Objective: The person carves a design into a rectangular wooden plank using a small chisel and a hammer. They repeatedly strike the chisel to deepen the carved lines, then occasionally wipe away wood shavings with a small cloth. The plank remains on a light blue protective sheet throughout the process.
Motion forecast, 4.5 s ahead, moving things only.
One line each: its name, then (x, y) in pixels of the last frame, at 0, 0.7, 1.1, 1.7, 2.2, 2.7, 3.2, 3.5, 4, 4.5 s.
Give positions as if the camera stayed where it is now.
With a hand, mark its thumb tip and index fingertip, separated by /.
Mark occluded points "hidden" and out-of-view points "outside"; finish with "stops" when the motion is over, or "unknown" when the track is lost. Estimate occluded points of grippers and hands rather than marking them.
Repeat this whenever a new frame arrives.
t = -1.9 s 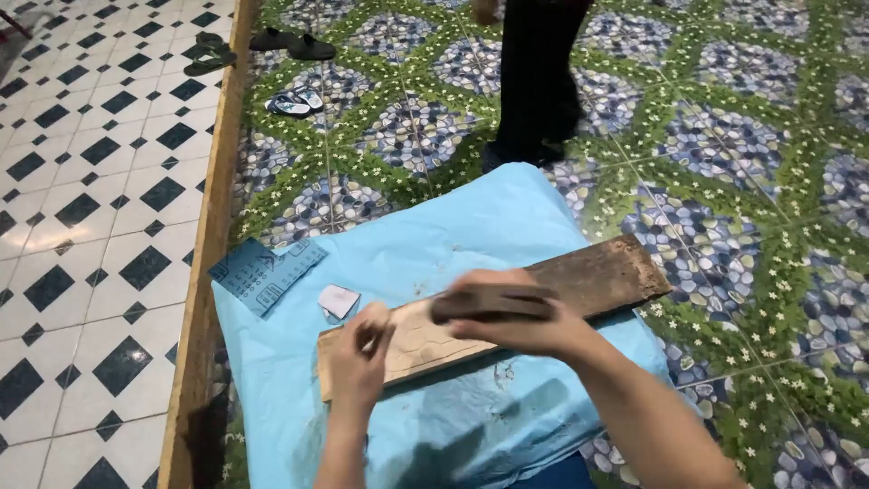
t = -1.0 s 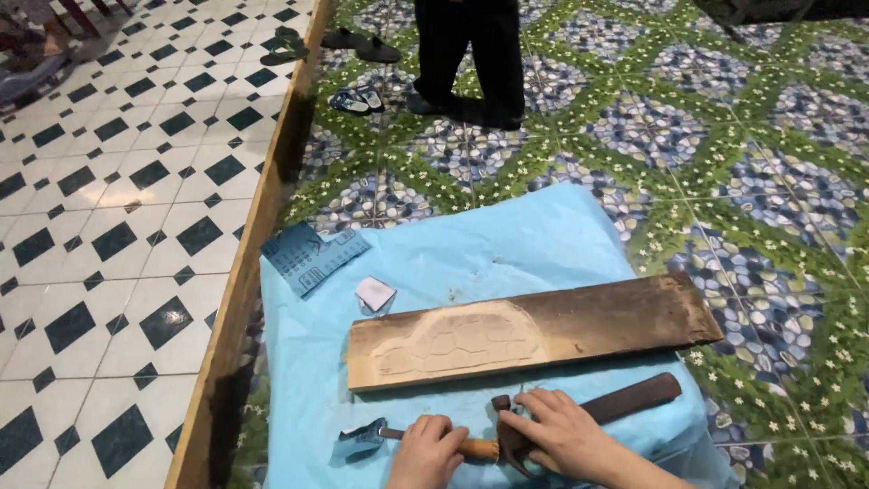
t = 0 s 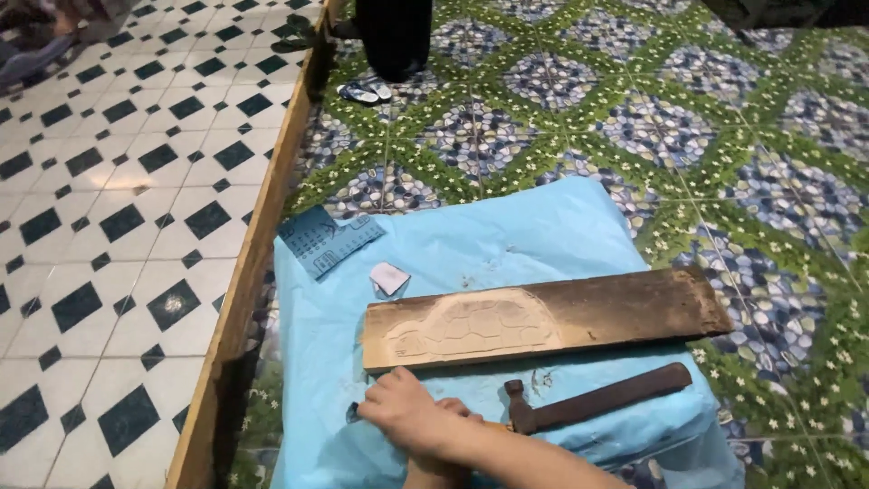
small folded piece of blue sandpaper: (354, 412) (479, 339) (480, 344) (446, 336) (453, 351) (452, 334) (446, 350) (440, 354) (446, 341) (457, 334)
left hand: outside/(471, 479) (420, 305)/(414, 301) (407, 302)/(402, 301) (401, 303)/(400, 299) stops
right hand: (376, 414)/(376, 413) (483, 342)/(479, 333) (484, 341)/(482, 344) (444, 345)/(443, 337) (460, 355)/(453, 352) (449, 340)/(457, 336) (445, 356)/(454, 353) (456, 361)/(450, 357) (444, 346)/(447, 347) (451, 340)/(462, 341)

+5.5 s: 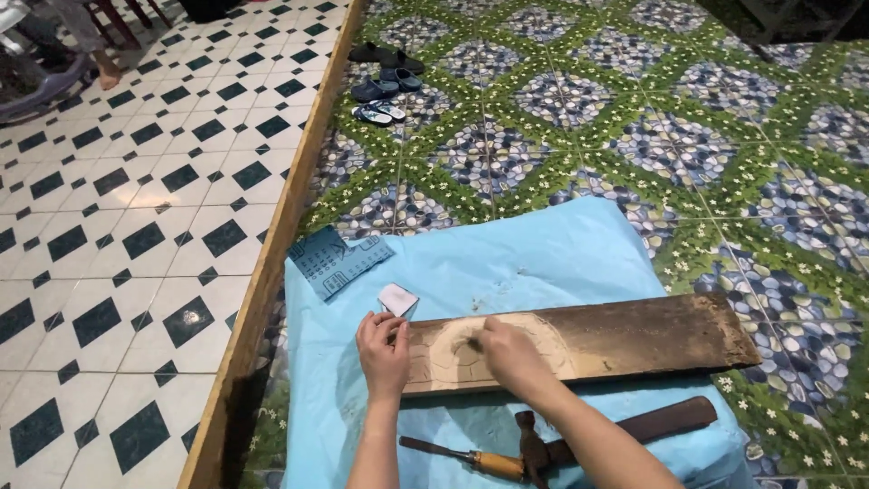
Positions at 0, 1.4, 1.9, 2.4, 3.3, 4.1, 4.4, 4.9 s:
small folded piece of blue sandpaper: (475, 342) (462, 347) (456, 345) hidden hidden hidden hidden hidden
right hand: (469, 347)/(477, 348) (457, 354)/(466, 351) (452, 352)/(460, 350) (449, 353)/(466, 358) (444, 353)/(462, 354) (463, 345)/(458, 342) (456, 354)/(459, 349) (472, 352)/(473, 358)

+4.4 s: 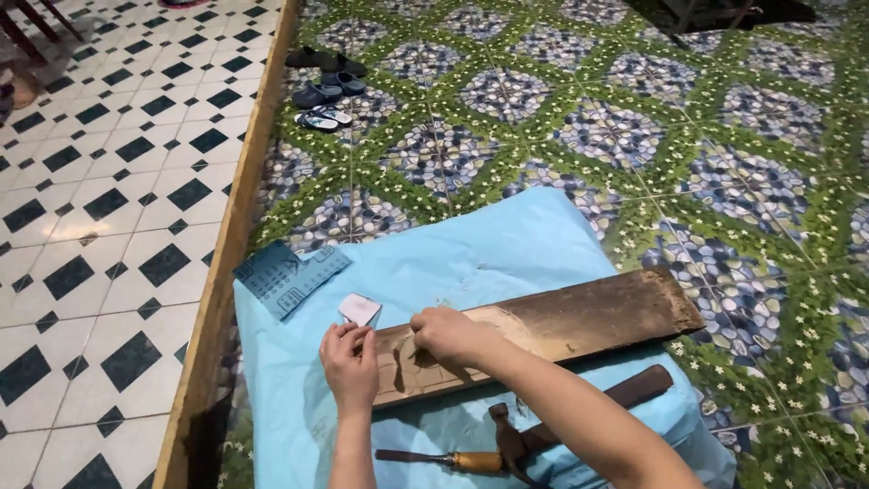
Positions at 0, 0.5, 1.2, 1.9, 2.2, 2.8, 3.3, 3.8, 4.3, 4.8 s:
small folded piece of blue sandpaper: hidden hidden hidden hidden hidden hidden (423, 384) (431, 374) (454, 378) (449, 354)
left hand: (370, 335)/(369, 332) (369, 334)/(369, 332) (368, 331)/(368, 331) (320, 344)/(339, 337) (318, 346)/(339, 338) (323, 344)/(344, 337) (325, 344)/(344, 338) (333, 343)/(347, 338) stops
right hand: (424, 357)/(427, 352) (440, 353)/(442, 359) (423, 391)/(431, 381) (421, 386)/(418, 392) (413, 389)/(426, 385) (427, 385)/(442, 389) (418, 381)/(434, 380) (424, 388)/(427, 387) (451, 376)/(450, 373) (442, 359)/(455, 361)

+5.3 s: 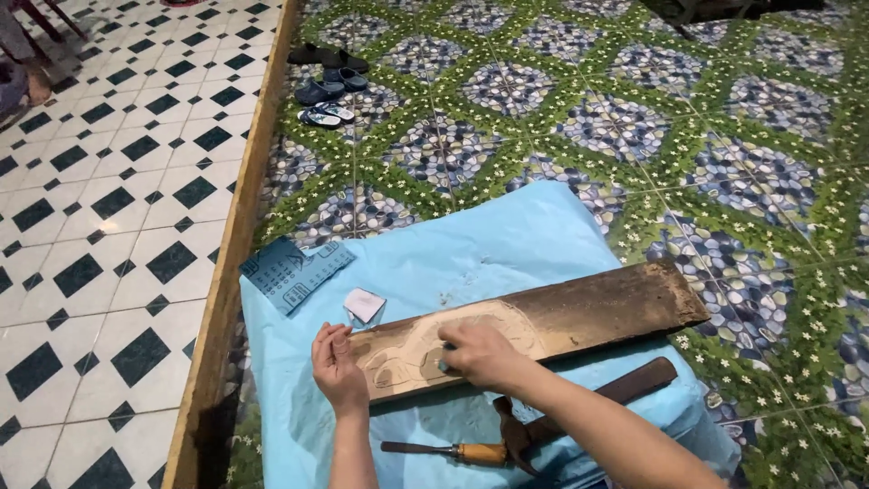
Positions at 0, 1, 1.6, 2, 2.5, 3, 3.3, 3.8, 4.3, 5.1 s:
small folded piece of blue sandpaper: (445, 361) (477, 365) (491, 344) (492, 345) (498, 351) (500, 358) (495, 342) (489, 355) hidden hidden
right hand: (444, 360)/(453, 359) (503, 363)/(485, 368) (492, 353)/(494, 347) (505, 351)/(502, 343) (499, 363)/(503, 351) (507, 361)/(506, 359) (500, 343)/(494, 341) (492, 347)/(503, 357) (492, 337)/(512, 351) (490, 351)/(499, 350)

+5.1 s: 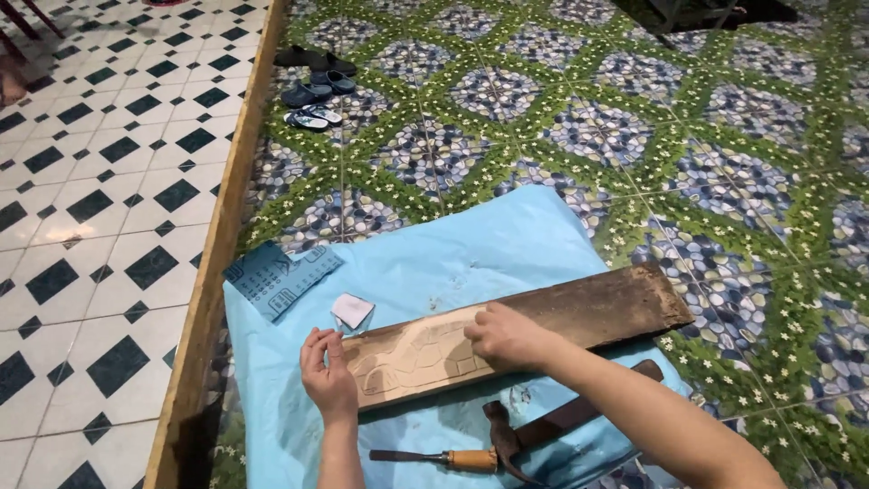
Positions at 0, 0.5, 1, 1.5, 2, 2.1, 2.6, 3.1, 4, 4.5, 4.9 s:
right hand: (480, 355)/(490, 355) (476, 335)/(489, 341) (481, 333)/(487, 340) (477, 315)/(484, 320) (477, 318)/(488, 323) (490, 309)/(493, 318) (490, 321)/(497, 326) (493, 332)/(498, 333) (495, 338)/(507, 342) (491, 353)/(503, 352) (515, 340)/(527, 343)

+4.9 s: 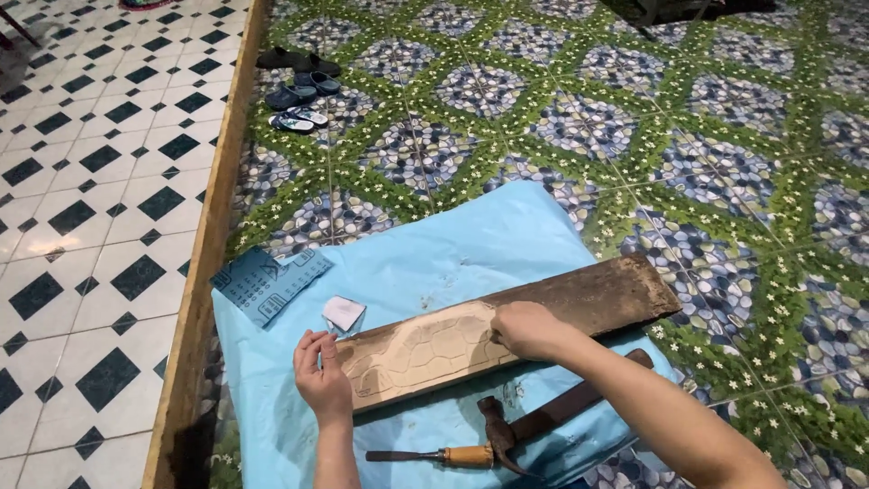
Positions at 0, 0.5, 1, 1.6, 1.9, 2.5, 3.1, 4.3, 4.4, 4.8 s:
right hand: (506, 334)/(517, 336) (511, 345)/(505, 346) (487, 353)/(499, 359) (508, 353)/(515, 368) (491, 350)/(490, 360) (483, 350)/(491, 363) (447, 350)/(465, 362) (435, 339)/(450, 347) (430, 349)/(448, 354) (447, 340)/(448, 338)

